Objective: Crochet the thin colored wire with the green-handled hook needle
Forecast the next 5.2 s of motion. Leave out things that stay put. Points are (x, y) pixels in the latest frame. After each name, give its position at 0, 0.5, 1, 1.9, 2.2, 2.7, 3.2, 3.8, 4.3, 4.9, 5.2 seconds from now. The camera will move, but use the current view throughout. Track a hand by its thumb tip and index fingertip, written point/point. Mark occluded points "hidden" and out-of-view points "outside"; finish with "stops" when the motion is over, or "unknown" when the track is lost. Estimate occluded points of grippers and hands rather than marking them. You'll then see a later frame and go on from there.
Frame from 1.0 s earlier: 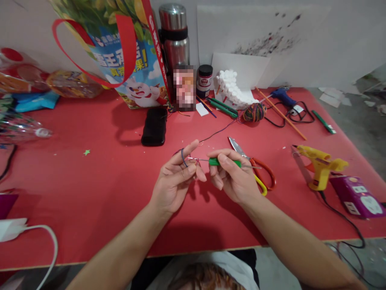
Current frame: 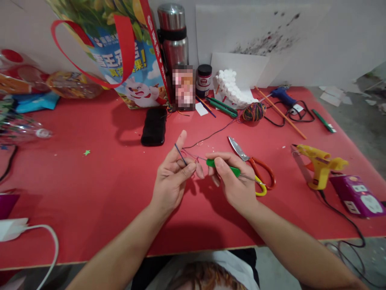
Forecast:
green-handled crochet hook: (224, 168) (221, 171) (223, 169) (228, 172) (220, 182) (220, 178) (224, 175) (231, 174) (229, 177) (219, 179) (221, 177)
left hand: (198, 164)/(183, 131) (198, 165)/(183, 132) (191, 165)/(188, 133) (196, 170)/(187, 130) (197, 168)/(183, 129) (199, 169)/(184, 130) (191, 170)/(189, 132) (189, 172)/(190, 133) (197, 173)/(181, 128) (194, 169)/(178, 127) (199, 172)/(178, 128)
right hand: (216, 160)/(207, 157) (212, 165)/(204, 157) (216, 164)/(206, 157) (218, 167)/(207, 162) (209, 178)/(199, 166) (212, 173)/(202, 163) (217, 173)/(205, 164) (223, 172)/(211, 166) (218, 173)/(208, 167) (215, 178)/(201, 163) (214, 173)/(202, 162)

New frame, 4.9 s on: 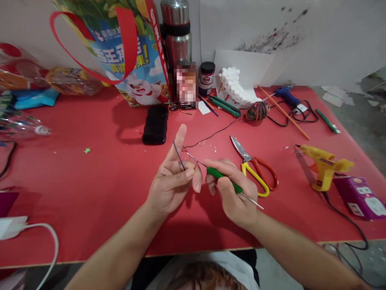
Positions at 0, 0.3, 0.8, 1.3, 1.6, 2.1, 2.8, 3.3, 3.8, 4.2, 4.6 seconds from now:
green-handled crochet hook: (224, 180) (226, 178) (222, 181) (227, 182) (230, 183) (232, 182) (223, 189) (226, 185) (230, 186) (231, 186) (233, 185)
left hand: (198, 169)/(180, 126) (203, 173)/(181, 127) (200, 171)/(186, 130) (196, 171)/(188, 129) (193, 170)/(188, 129) (192, 170)/(187, 128) (198, 173)/(191, 131) stops
right hand: (220, 179)/(205, 163) (219, 174)/(207, 162) (216, 180)/(205, 165) (218, 181)/(206, 167) (221, 181)/(207, 170) (220, 180)/(209, 170) (210, 186)/(197, 175) (213, 181)/(206, 170) (214, 179)/(204, 175) (214, 182)/(204, 171) (217, 181)/(206, 170)

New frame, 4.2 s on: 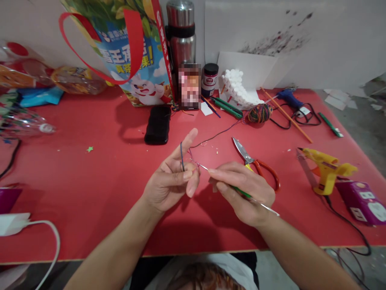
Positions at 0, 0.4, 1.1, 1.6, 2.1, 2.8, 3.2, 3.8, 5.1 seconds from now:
green-handled crochet hook: (234, 188) (236, 187) (239, 187) (243, 189) (247, 191) (246, 186) (239, 176) (225, 167) (233, 174)
thin multicolored yarn strand: (189, 159) (189, 159) (189, 160) (190, 161) (191, 163) (193, 169) (194, 171) (192, 157) (199, 164)
left hand: (195, 172)/(194, 132) (195, 172)/(195, 132) (191, 173)/(196, 133) (188, 175)/(203, 138) (186, 177)/(206, 141) (184, 181)/(217, 160) (186, 182)/(221, 164) (198, 170)/(200, 136) (209, 177)/(209, 144)
right hand: (216, 184)/(208, 173) (220, 183)/(210, 171) (222, 184)/(212, 173) (226, 186)/(215, 177) (229, 189)/(216, 180) (230, 193)/(217, 184) (231, 181)/(219, 178) (218, 164)/(212, 158) (209, 175)/(204, 170)

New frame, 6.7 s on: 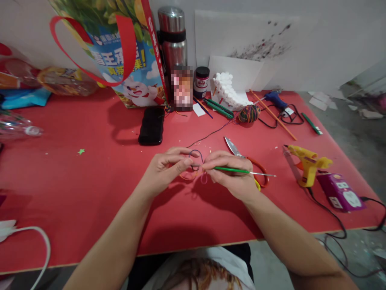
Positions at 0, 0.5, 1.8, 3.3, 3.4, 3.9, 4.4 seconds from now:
green-handled crochet hook: (232, 170) (242, 167) (237, 169) (223, 176) (223, 176) (222, 175) (220, 179)
left hand: (191, 158)/(198, 164) (192, 168)/(199, 178) (189, 157)/(195, 163) (199, 159)/(202, 164) (199, 158)/(204, 159) (201, 162)/(202, 164) (201, 162)/(205, 160)
right hand: (208, 171)/(203, 168) (214, 165)/(212, 161) (213, 164)/(208, 161) (209, 168)/(199, 161) stops

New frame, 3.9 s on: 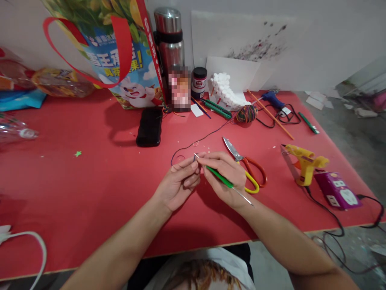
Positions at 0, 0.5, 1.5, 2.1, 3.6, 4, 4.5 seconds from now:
green-handled crochet hook: (220, 176) (218, 180) (219, 161) (227, 163) (212, 193) (221, 183) (230, 165)
left hand: (199, 163)/(200, 165) (199, 163)/(203, 161) (198, 167)/(204, 155) (197, 168)/(203, 158) (193, 162)/(194, 148) (195, 164)/(199, 152) (197, 167)/(202, 159)
right hand: (206, 167)/(197, 161) (205, 169)/(196, 163) (209, 159)/(209, 159) (217, 158)/(215, 164) (201, 181)/(191, 170) (206, 173)/(197, 168) (217, 159)/(210, 167)

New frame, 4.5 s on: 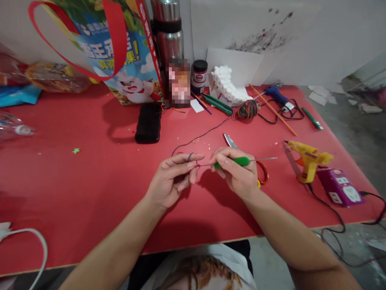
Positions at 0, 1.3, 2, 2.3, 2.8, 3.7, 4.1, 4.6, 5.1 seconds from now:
green-handled crochet hook: (232, 162) (216, 161) (216, 161) (217, 161) (217, 161) (217, 158) (220, 160) stops
thin multicolored yarn strand: (195, 163) (191, 160) (194, 162) (193, 163) (194, 163) (190, 155) stops
left hand: (197, 164)/(202, 156) (191, 164)/(193, 157) (194, 169)/(198, 158) (192, 168)/(197, 157) (195, 169)/(200, 155) (191, 163)/(196, 143) (190, 163)/(195, 142) (189, 163)/(194, 146) (191, 162)/(193, 142)
right hand: (218, 156)/(211, 163) (207, 160)/(202, 159) (210, 162)/(204, 159) (213, 162)/(206, 159) (212, 162)/(206, 160) (209, 153)/(204, 150) (212, 156)/(204, 153) (212, 156)/(203, 154) (212, 154)/(204, 150)

